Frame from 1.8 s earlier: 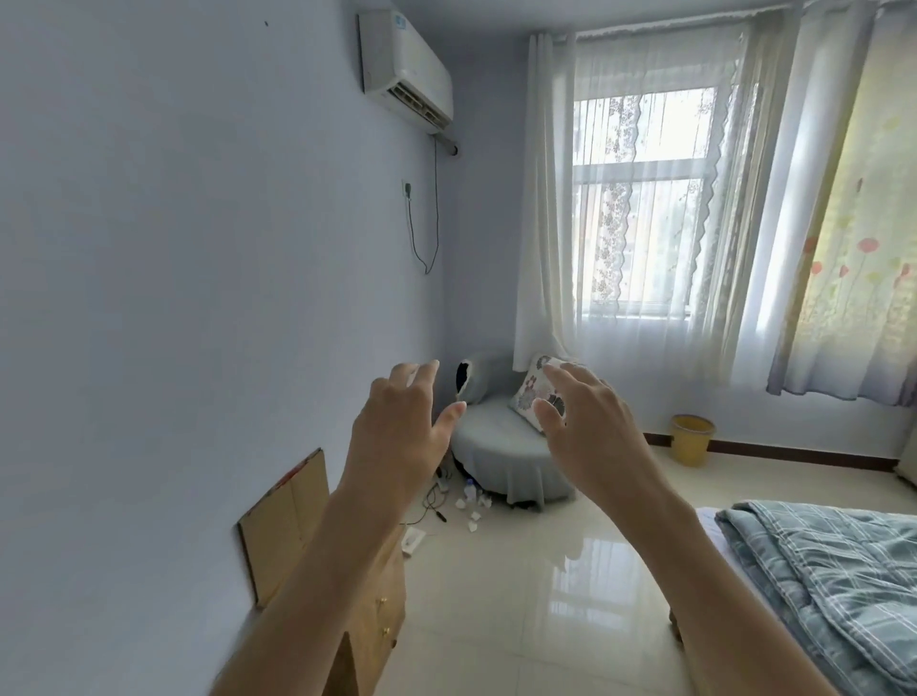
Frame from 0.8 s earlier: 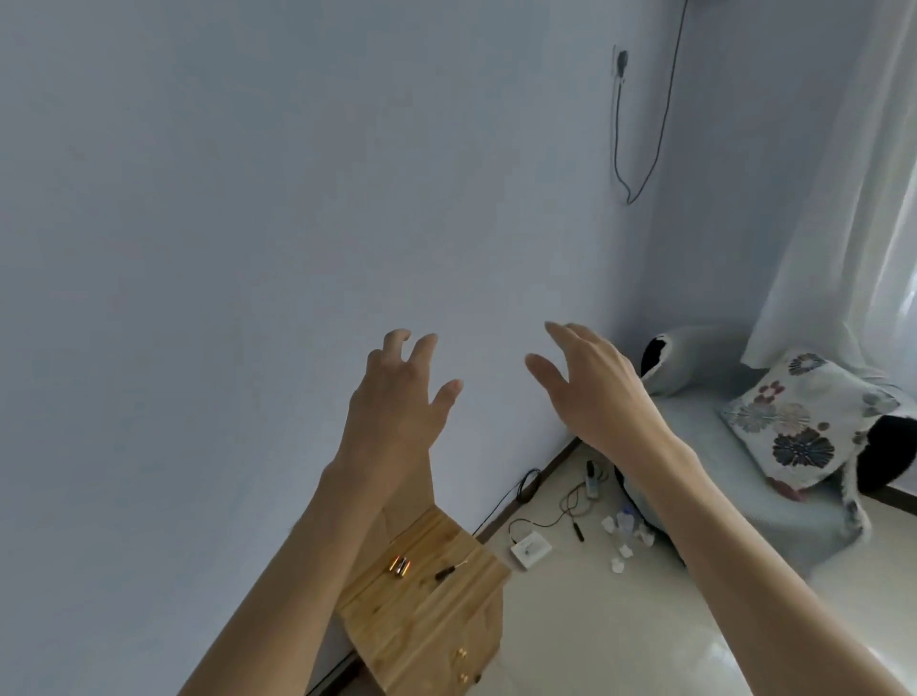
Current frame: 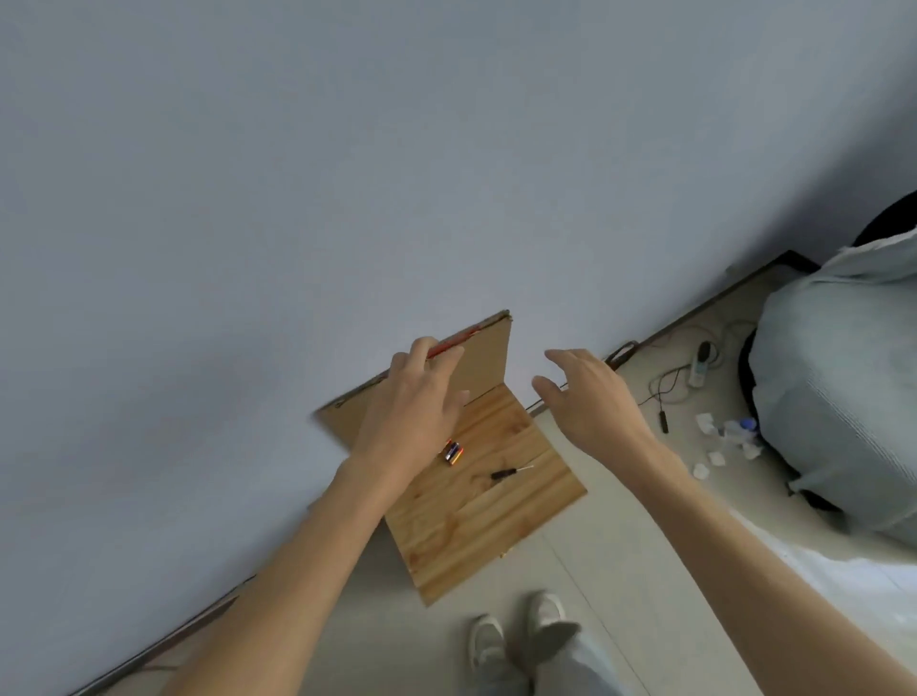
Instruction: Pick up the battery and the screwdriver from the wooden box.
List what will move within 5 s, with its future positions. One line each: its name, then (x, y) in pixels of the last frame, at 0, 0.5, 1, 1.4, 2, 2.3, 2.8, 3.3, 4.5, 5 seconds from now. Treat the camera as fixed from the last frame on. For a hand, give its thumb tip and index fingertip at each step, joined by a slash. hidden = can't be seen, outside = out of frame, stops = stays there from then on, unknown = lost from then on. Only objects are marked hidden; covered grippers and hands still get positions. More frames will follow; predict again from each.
bunch of orange and blue batteries: (453, 453) (453, 453) (454, 454) (454, 454) (457, 456) (458, 457) (466, 463) (462, 457) (485, 464) (486, 462)
left hand: (465, 384)/(458, 343) (457, 450)/(454, 419) (459, 460)/(459, 444) (458, 462)/(461, 450) (460, 466)/(466, 454) (460, 467)/(468, 452) (464, 468)/(465, 456) (466, 463)/(466, 456) (491, 465)/(489, 452) (492, 463)/(490, 450)
right hand: (541, 373)/(552, 347) (508, 452)/(510, 436) (493, 463)/(507, 461) (500, 464)/(510, 463) (505, 467)/(509, 462) (505, 468)/(509, 462) (509, 471)/(511, 462) (510, 472)/(510, 463) (498, 474)/(492, 464) (494, 472)/(488, 456)

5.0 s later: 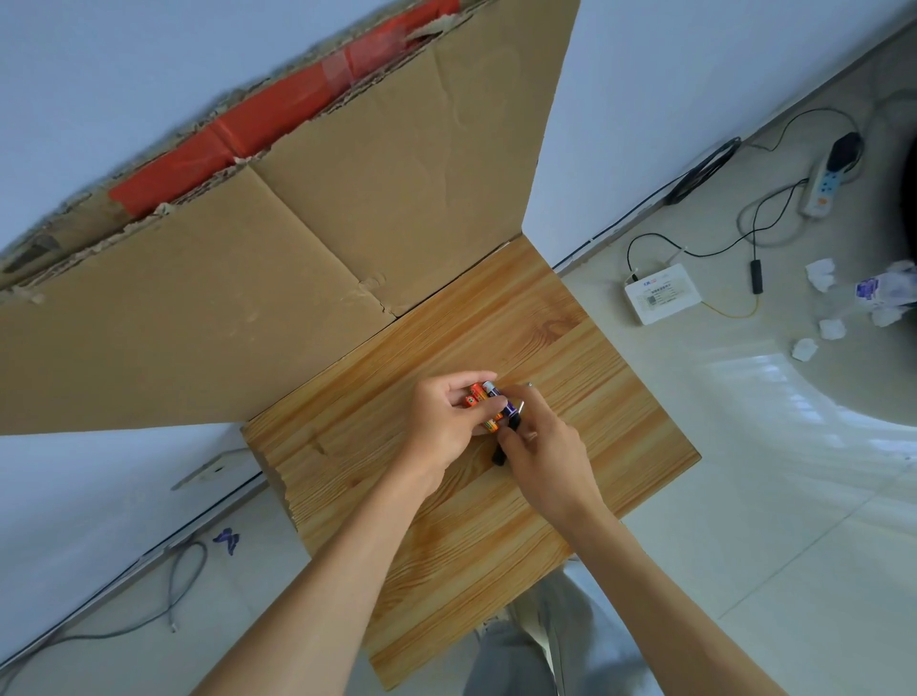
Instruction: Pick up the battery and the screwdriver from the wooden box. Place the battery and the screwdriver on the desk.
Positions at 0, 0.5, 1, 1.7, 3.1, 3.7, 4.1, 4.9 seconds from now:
bunch of orange and blue batteries: (491, 403) (496, 370) hidden hidden hidden hidden hidden hidden
small black screwdriver: (512, 428) (549, 408) hidden hidden hidden hidden hidden hidden
left hand: (503, 406)/(497, 377) (511, 376)/(509, 335) unknown
right hand: (508, 430)/(495, 398) (551, 418)/(565, 361) unknown

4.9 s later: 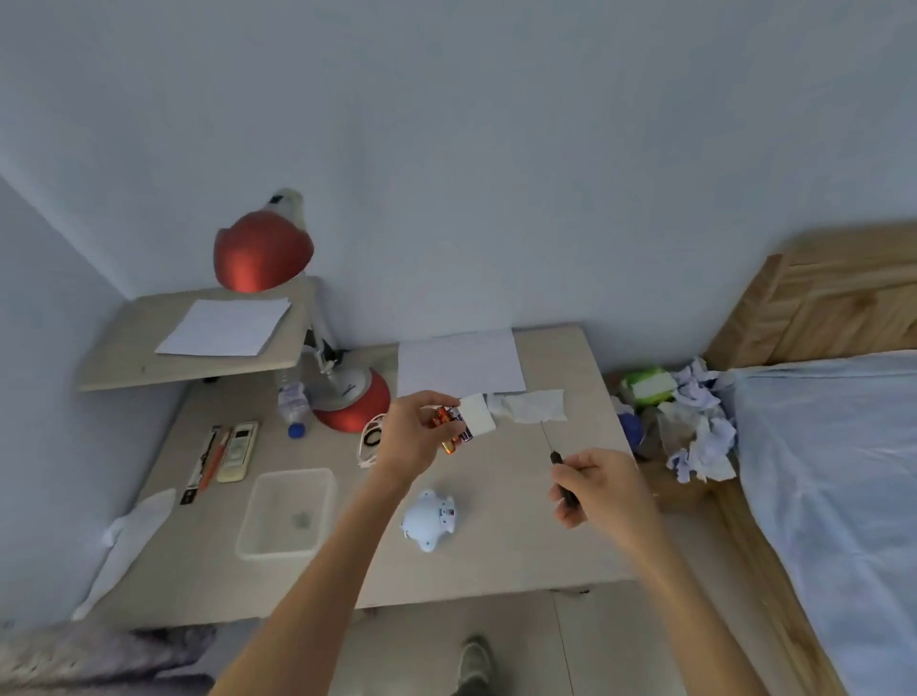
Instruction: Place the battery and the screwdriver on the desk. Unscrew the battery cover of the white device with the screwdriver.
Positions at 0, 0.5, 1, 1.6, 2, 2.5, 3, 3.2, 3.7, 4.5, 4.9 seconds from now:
bunch of orange and blue batteries: (451, 428) (463, 413) (468, 420) (460, 420) stops
small black screwdriver: (556, 459) (547, 459) (534, 470) (536, 477) (534, 478) (528, 471) (481, 484) (476, 494) (473, 499) stops
left hand: (461, 427)/(455, 409) (470, 416)/(469, 406) (474, 425)/(471, 413) (468, 429)/(462, 409) (452, 430)/(446, 406) (440, 516)/(431, 460) (455, 543)/(450, 499) stops
right hand: (557, 469)/(557, 476) (551, 472)/(549, 477) (536, 480)/(539, 481) (536, 485)/(541, 492) (533, 487)/(542, 494) (530, 475)/(538, 485) (481, 491)/(476, 488) (476, 501)/(472, 497) (475, 504)/(474, 499) (471, 503)/(480, 499) (469, 503)/(482, 503)

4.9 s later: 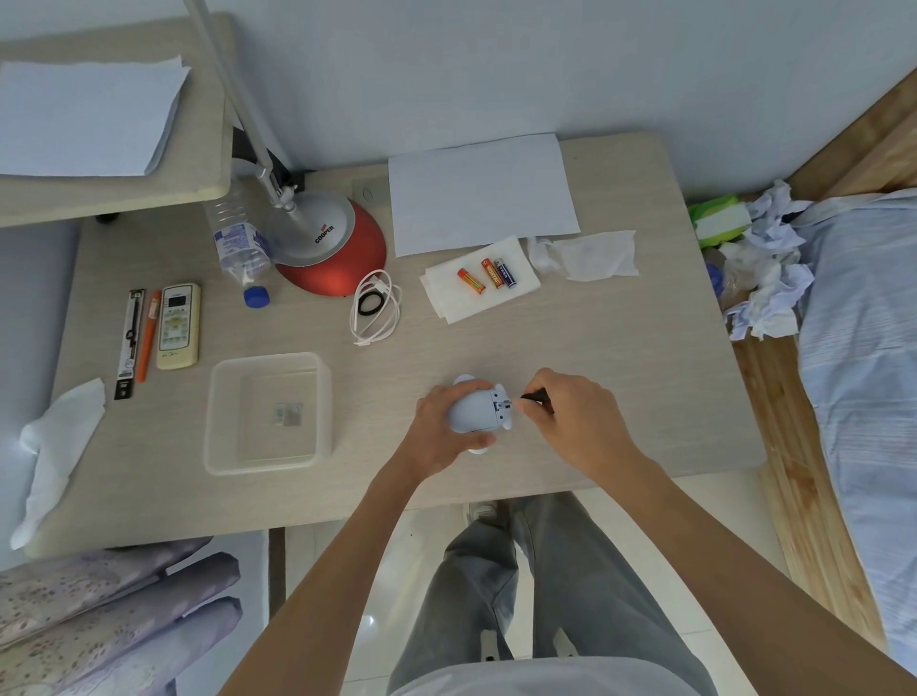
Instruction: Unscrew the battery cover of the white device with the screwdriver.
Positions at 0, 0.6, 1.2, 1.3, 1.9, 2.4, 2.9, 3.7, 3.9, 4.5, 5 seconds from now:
small black screwdriver: (533, 397) (531, 397) (529, 399) (533, 399) (523, 400) (523, 402) (570, 369) (596, 382) stops
left hand: (498, 436)/(488, 384) (498, 438)/(487, 385) (499, 438)/(486, 384) (499, 438)/(486, 384) (497, 439)/(489, 385) (498, 440)/(491, 387) (497, 440)/(489, 386) (494, 438)/(484, 387) (489, 438)/(481, 387) (454, 442)/(474, 381) (449, 446)/(491, 406)
right hand: (518, 397)/(533, 395) (517, 400)/(527, 386) (520, 400)/(529, 394) (515, 396)/(531, 396) (509, 399)/(526, 389) (512, 397)/(533, 397) (557, 366)/(576, 378) (586, 378)/(606, 379) (522, 435)/(518, 379) (486, 440)/(480, 405) (488, 441)/(482, 411)

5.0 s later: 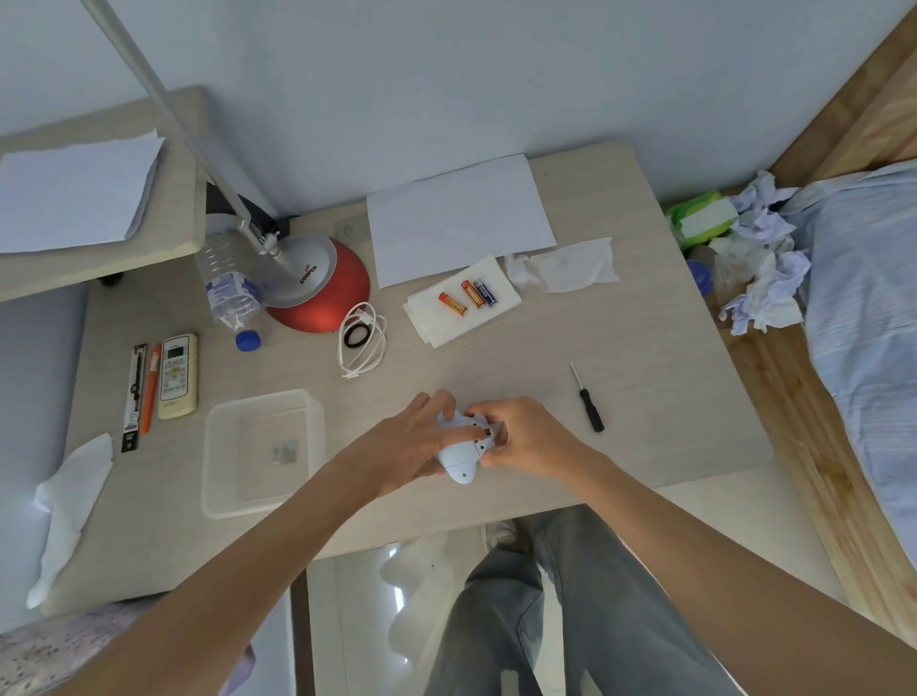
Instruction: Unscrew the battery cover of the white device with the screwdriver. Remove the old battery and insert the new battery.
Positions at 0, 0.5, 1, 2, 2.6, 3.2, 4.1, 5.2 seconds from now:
white battery cover: (457, 449) (455, 450) (445, 441) (396, 422) (374, 425) stops
left hand: (444, 471)/(481, 426) (442, 472)/(481, 425) (444, 477)/(471, 434) (403, 457)/(428, 408) (456, 460)/(475, 418) (454, 457)/(466, 420) (460, 464)/(483, 419) (459, 436)/(469, 419)

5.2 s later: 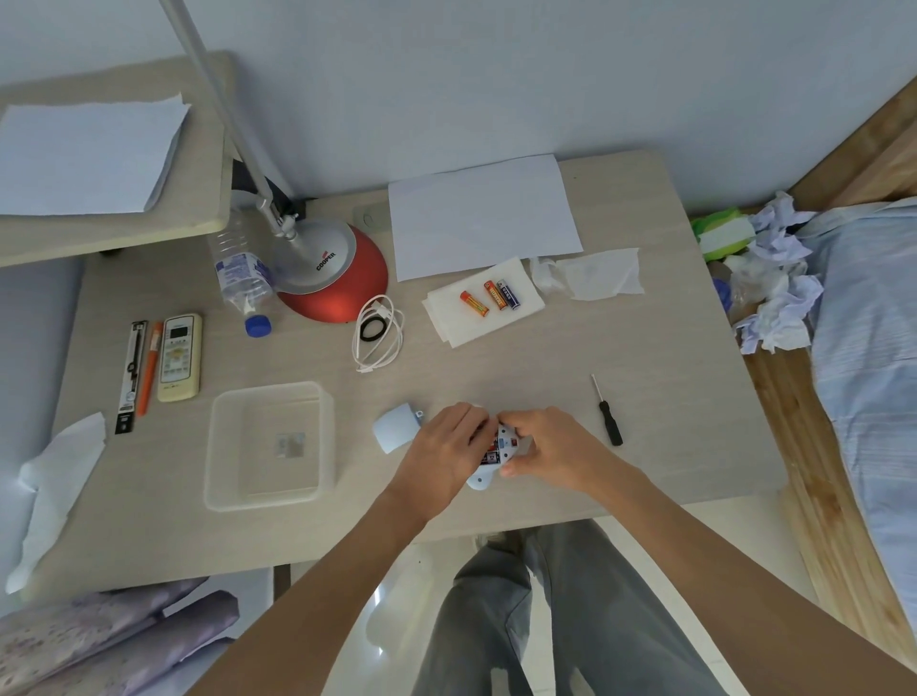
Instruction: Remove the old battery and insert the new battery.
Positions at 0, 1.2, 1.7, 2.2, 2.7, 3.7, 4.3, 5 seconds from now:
white bear-shaped device: (490, 455) (474, 449) (474, 449) (474, 445) (475, 450) (480, 448) (474, 446) (471, 445)
red battery: hidden (307, 426) (300, 444) (300, 444) (300, 444) (300, 444) (300, 444) hidden
red battery: (477, 447) (477, 447) (477, 447) (471, 446) (473, 446) (475, 447) (396, 429) hidden
left hand: (475, 440)/(485, 423) (314, 423)/(307, 419) (483, 483)/(472, 418) (489, 476)/(474, 417) (485, 474)/(475, 418) (464, 445)/(475, 434) (381, 434)/(392, 417) (318, 438)/(318, 436)
right hand: (501, 469)/(496, 441) (498, 474)/(494, 441) (495, 470)/(493, 431) (506, 478)/(471, 438) (503, 478)/(450, 433) (499, 462)/(491, 413) stops

